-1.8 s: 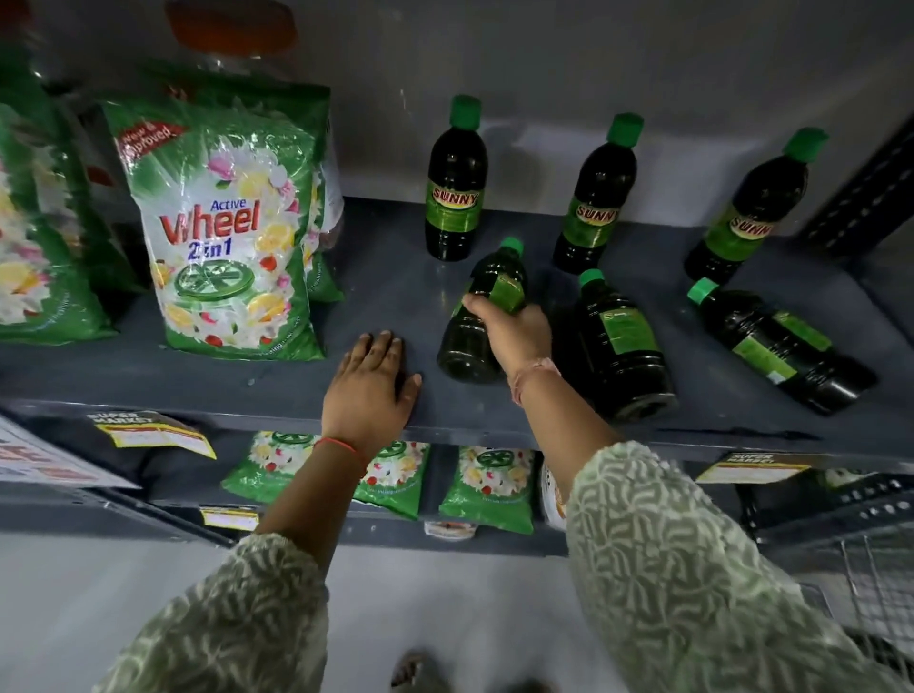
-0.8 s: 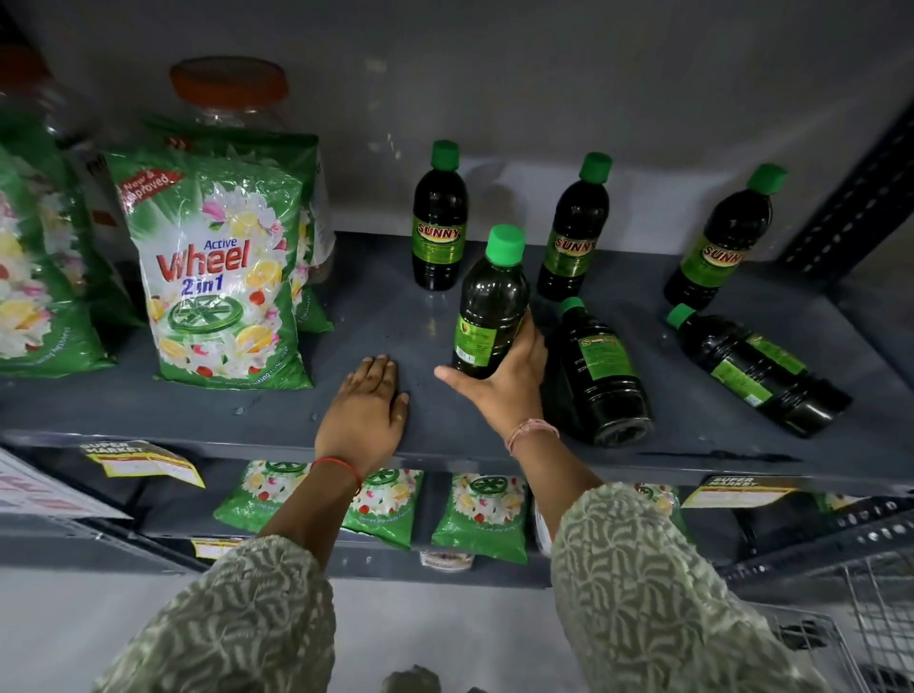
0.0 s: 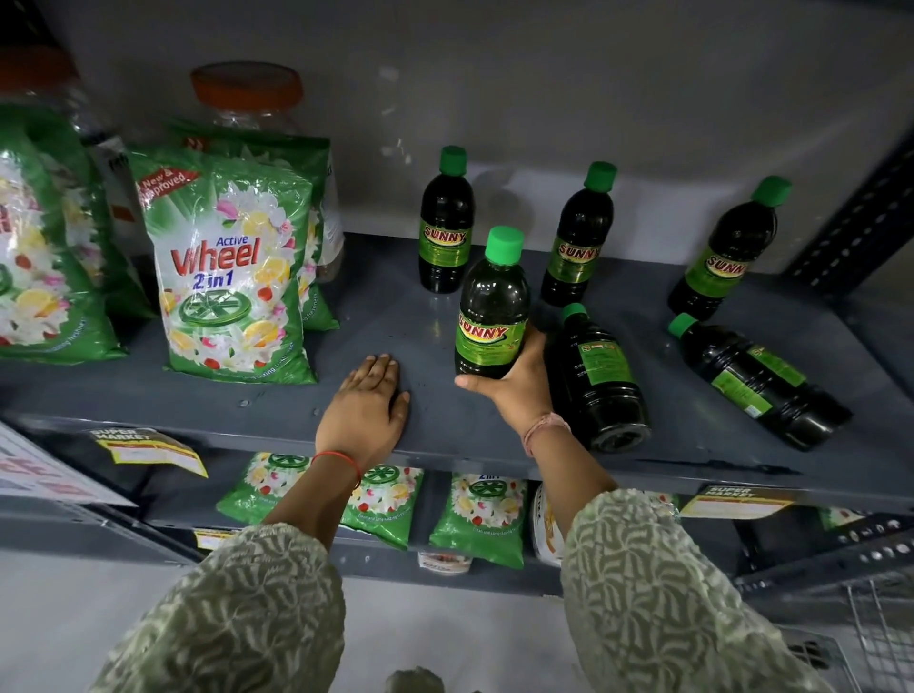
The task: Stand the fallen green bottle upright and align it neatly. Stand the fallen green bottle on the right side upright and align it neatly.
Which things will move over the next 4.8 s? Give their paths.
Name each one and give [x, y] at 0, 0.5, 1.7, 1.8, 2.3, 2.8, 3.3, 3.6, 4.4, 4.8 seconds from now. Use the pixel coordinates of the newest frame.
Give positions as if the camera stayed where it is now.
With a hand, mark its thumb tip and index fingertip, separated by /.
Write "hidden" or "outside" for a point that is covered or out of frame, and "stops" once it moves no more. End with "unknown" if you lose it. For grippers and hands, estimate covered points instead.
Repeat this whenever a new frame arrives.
dark Sunny bottle with green cap: [493, 312] [489, 311] [491, 368] stops
dark Sunny bottle with green cap: [600, 379] [600, 379] [593, 376] [590, 373] [599, 330] [591, 323] [584, 328] [580, 328] [595, 374] [595, 373]
left hand: [405, 393]/[392, 355] [406, 390]/[392, 355] [427, 398]/[416, 361] [426, 398]/[417, 362] [424, 398]/[417, 362] [426, 398]/[416, 362] stops
right hand: [456, 380]/[507, 330] [469, 381]/[498, 336] [555, 380]/[598, 373] [557, 374]/[590, 369] [549, 366]/[607, 342] [538, 384]/[619, 335] [557, 395]/[600, 352] [549, 401]/[595, 361] [576, 452]/[599, 399] [594, 431]/[631, 385]

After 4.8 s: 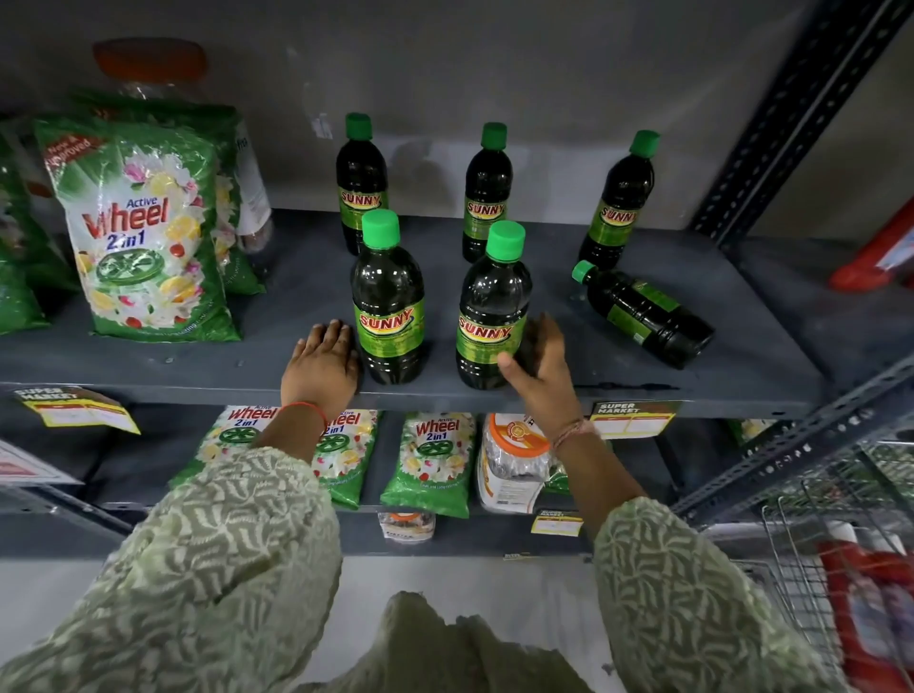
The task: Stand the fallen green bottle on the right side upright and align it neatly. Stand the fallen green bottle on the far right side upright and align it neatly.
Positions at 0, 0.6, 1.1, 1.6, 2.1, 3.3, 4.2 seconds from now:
dark Sunny bottle with green cap: [644, 314] [633, 312] [607, 268] [594, 276] [593, 273] [582, 279] [583, 310]
right hand: [490, 358]/[530, 321] [613, 329]/[652, 286] [564, 286]/[616, 269] [552, 327]/[613, 290] [533, 323]/[610, 286] [553, 343]/[594, 308] [552, 377]/[582, 341]

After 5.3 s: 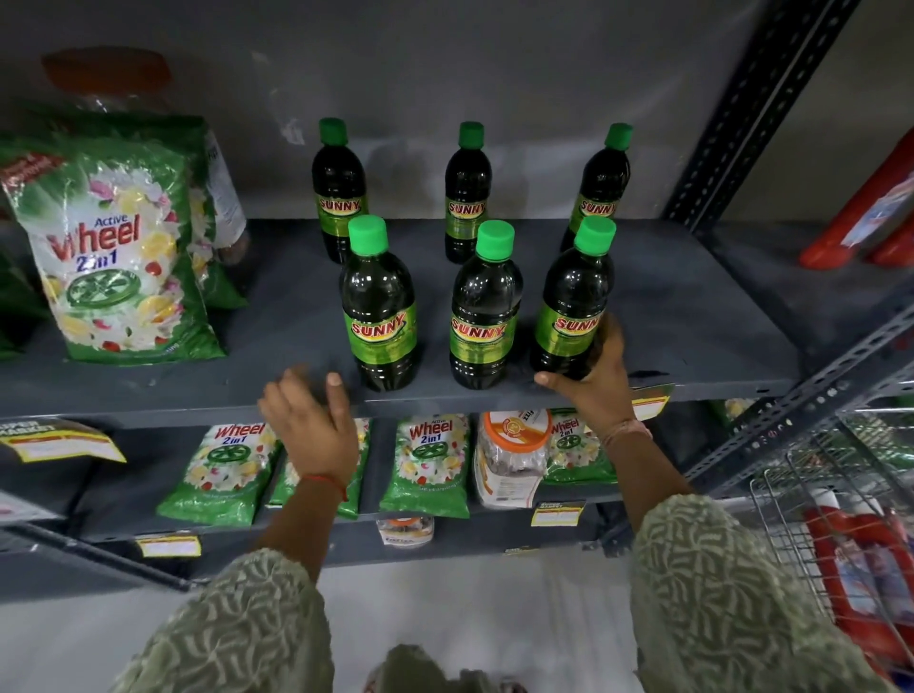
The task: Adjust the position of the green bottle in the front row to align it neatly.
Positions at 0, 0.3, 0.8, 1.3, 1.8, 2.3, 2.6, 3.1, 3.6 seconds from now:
dark Sunny bottle with green cap: [378, 310] [378, 310] [378, 310] [378, 310] [378, 310] [352, 310] [312, 306] [292, 303] [294, 305]
dark Sunny bottle with green cap: [484, 310] [484, 310] [487, 307] [504, 305] [501, 307] [497, 308] [481, 309] stops
dark Sunny bottle with green cap: [574, 304] [549, 312] [589, 309] [641, 311] [650, 311] stops
left hand: [329, 373]/[309, 371] [468, 388]/[416, 346] [491, 372]/[459, 341] [509, 371]/[479, 339] [459, 376]/[405, 374] [389, 366]/[341, 345] [356, 361]/[306, 345] [342, 361]/[290, 342] [341, 364]/[291, 340]
right hand: [533, 378]/[593, 317] [520, 381]/[556, 332] [562, 373]/[593, 340] [608, 374]/[639, 345] [526, 382]/[568, 344] [472, 377]/[507, 340] [453, 378]/[492, 347] stops

